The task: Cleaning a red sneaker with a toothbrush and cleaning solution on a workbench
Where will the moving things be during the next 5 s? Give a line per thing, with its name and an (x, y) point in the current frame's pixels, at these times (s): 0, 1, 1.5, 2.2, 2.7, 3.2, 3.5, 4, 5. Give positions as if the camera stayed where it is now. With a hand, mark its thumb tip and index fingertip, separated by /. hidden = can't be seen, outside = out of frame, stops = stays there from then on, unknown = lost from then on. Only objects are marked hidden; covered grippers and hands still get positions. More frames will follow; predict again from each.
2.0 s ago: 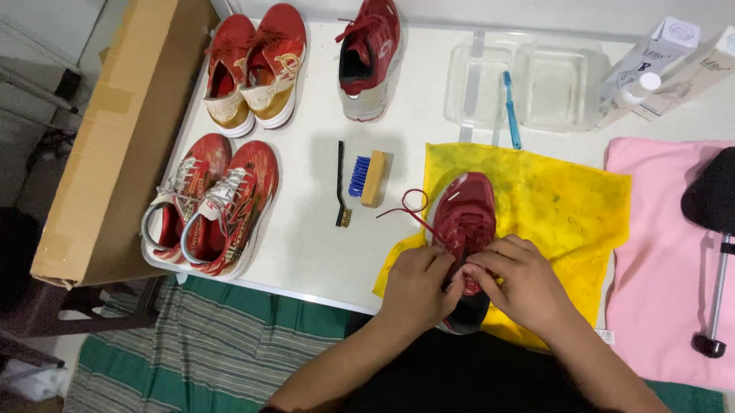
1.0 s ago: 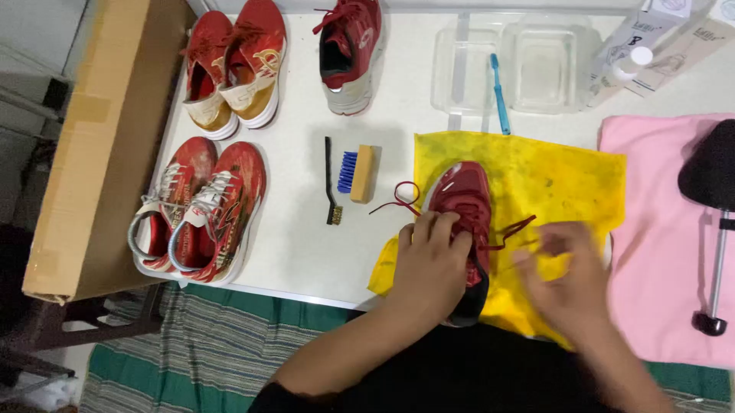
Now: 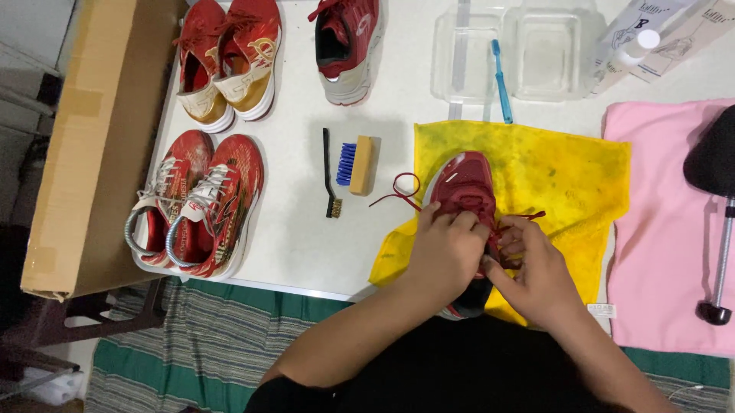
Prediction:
left hand: (483, 252)/(476, 239) (479, 243)/(479, 237) (468, 232)/(465, 234) (479, 249)/(477, 232) (463, 247)/(463, 233) (442, 237)/(436, 239) (393, 211)/(390, 212) (588, 266)/(604, 261) (457, 138)/(452, 162)
right hand: (488, 262)/(505, 221) (488, 265)/(489, 227) (487, 268)/(491, 225) (514, 217)/(511, 218) (505, 248)/(505, 248) (676, 217)/(665, 219) (704, 210)/(692, 216) (634, 205)/(637, 195) (501, 261)/(499, 232)

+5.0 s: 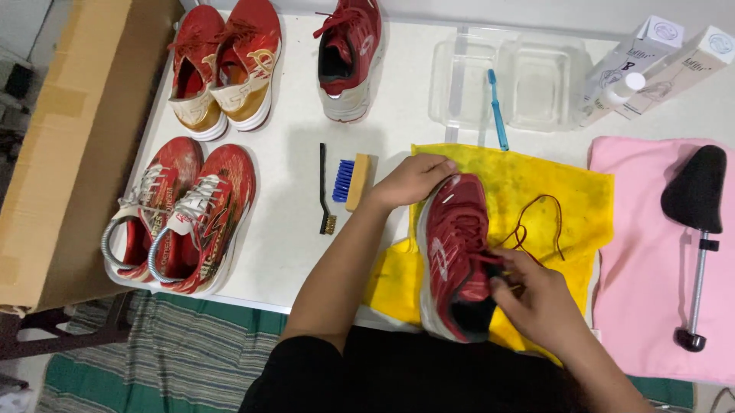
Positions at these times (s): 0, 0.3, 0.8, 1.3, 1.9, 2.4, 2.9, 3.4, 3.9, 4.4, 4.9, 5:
dark red sneaker with white sole: (456, 257) (476, 249) (482, 243) (480, 240) (485, 243) (494, 248) (478, 253) (463, 263) (463, 257) stops
blue toothbrush: (496, 110) (496, 110) (496, 110) (500, 114) (533, 124) (542, 151) (552, 224) (514, 196) (500, 219) (501, 225) (506, 225) (512, 204)
left hand: (455, 161)/(448, 183) (452, 154)/(457, 157) (454, 169)/(471, 156) (452, 168)/(470, 156) (453, 169)/(470, 157) (456, 163)/(471, 160) (444, 187)/(463, 160) (452, 183)/(473, 163) (457, 174)/(475, 164) stops
right hand: (495, 283)/(493, 254) (520, 256)/(505, 238) (549, 168)/(550, 154) (506, 126)/(513, 113) (548, 137)/(547, 124) (569, 168)/(563, 162) (574, 222)/(575, 245) (534, 204)/(535, 215) (516, 221)/(521, 228) (522, 222)/(523, 225) (528, 220)/(531, 229) (531, 214)/(532, 221)

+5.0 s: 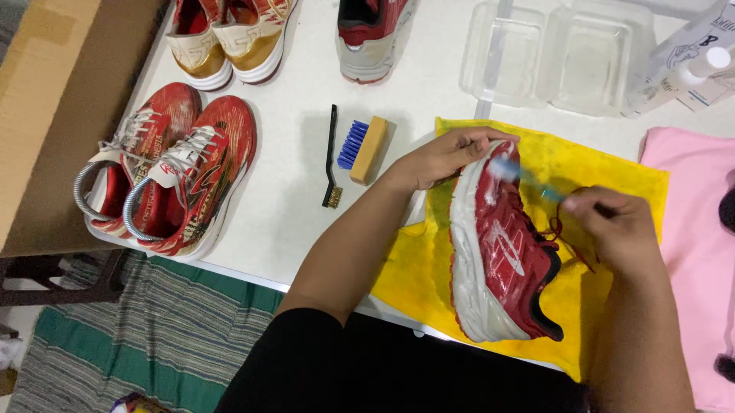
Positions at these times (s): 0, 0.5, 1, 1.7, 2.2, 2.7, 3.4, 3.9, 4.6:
dark red sneaker with white sole: (498, 244) (503, 245) stops
blue toothbrush: (549, 192) (552, 207) (561, 199) (567, 179) (569, 183) (565, 187) (555, 228) (553, 230) (572, 262)
right hand: (567, 206)/(568, 215) (575, 210)/(574, 215) (584, 206)/(595, 217) (588, 197)/(593, 203) (592, 201)/(598, 205) (588, 204)/(594, 209) (580, 229)/(585, 228) (577, 227)/(586, 231) (594, 255)/(594, 251)

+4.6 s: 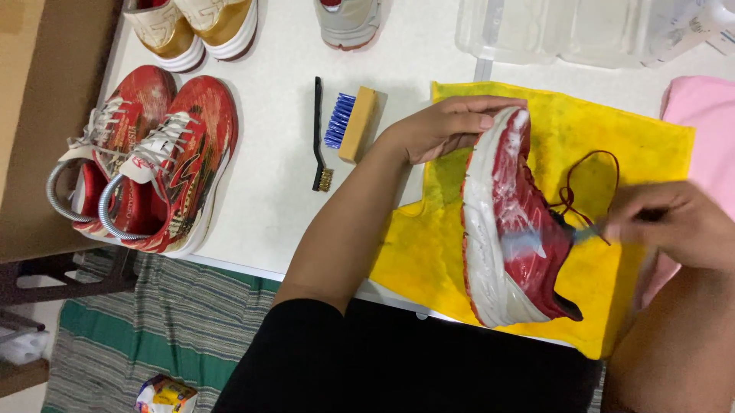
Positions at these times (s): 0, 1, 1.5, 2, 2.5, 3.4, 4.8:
dark red sneaker with white sole: (513, 224) (504, 225) (500, 224) stops
blue toothbrush: (583, 234) (596, 261) (594, 235) (570, 181) (563, 169) (555, 156) (561, 155)
right hand: (607, 226)/(608, 221) (635, 277)/(630, 267) (625, 252)/(632, 247) (591, 194)/(600, 192) (582, 182)/(588, 186) (573, 167)/(579, 166) (580, 168)/(581, 172)

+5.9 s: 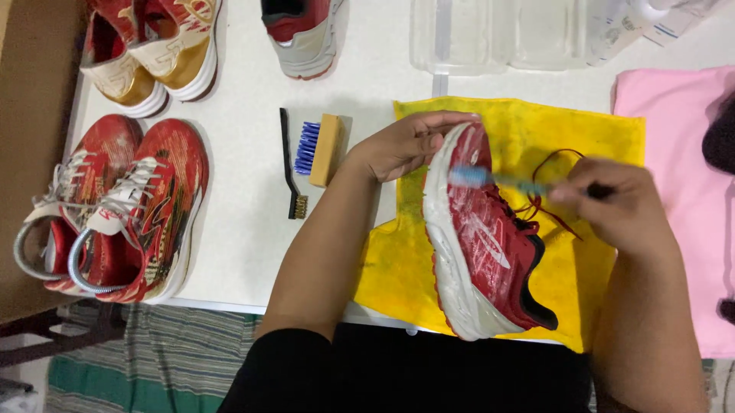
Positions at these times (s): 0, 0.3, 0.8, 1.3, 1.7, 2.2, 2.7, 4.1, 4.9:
blue toothbrush: (527, 186) (524, 219) (540, 192) (567, 234) (572, 300) (568, 316) (575, 318) (596, 260) (585, 327)
right hand: (554, 188)/(568, 195) (549, 212)/(555, 215) (563, 210)/(566, 203) (599, 250)/(588, 240) (611, 291)/(602, 280) (605, 314)/(592, 306) (610, 327)/(610, 327) (633, 285)/(634, 289) (618, 332)/(607, 312)

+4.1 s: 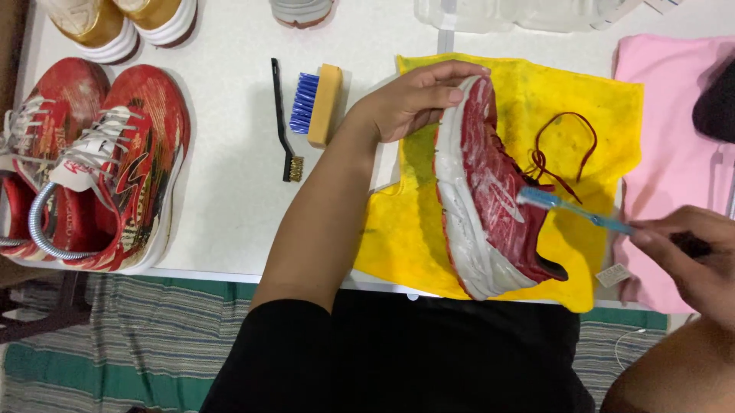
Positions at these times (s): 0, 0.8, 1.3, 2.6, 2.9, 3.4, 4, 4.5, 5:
blue toothbrush: (601, 220) (592, 283) (584, 269) (605, 298) (597, 309) (580, 262) (582, 273) (581, 270) (589, 276)
right hand: (637, 243)/(636, 247) (625, 286)/(615, 268) (620, 289)/(615, 279) (637, 320)/(633, 303) (629, 316)/(628, 308) (611, 280)/(606, 273) (618, 270)/(611, 275) (614, 270)/(607, 269) (618, 279)/(617, 274)

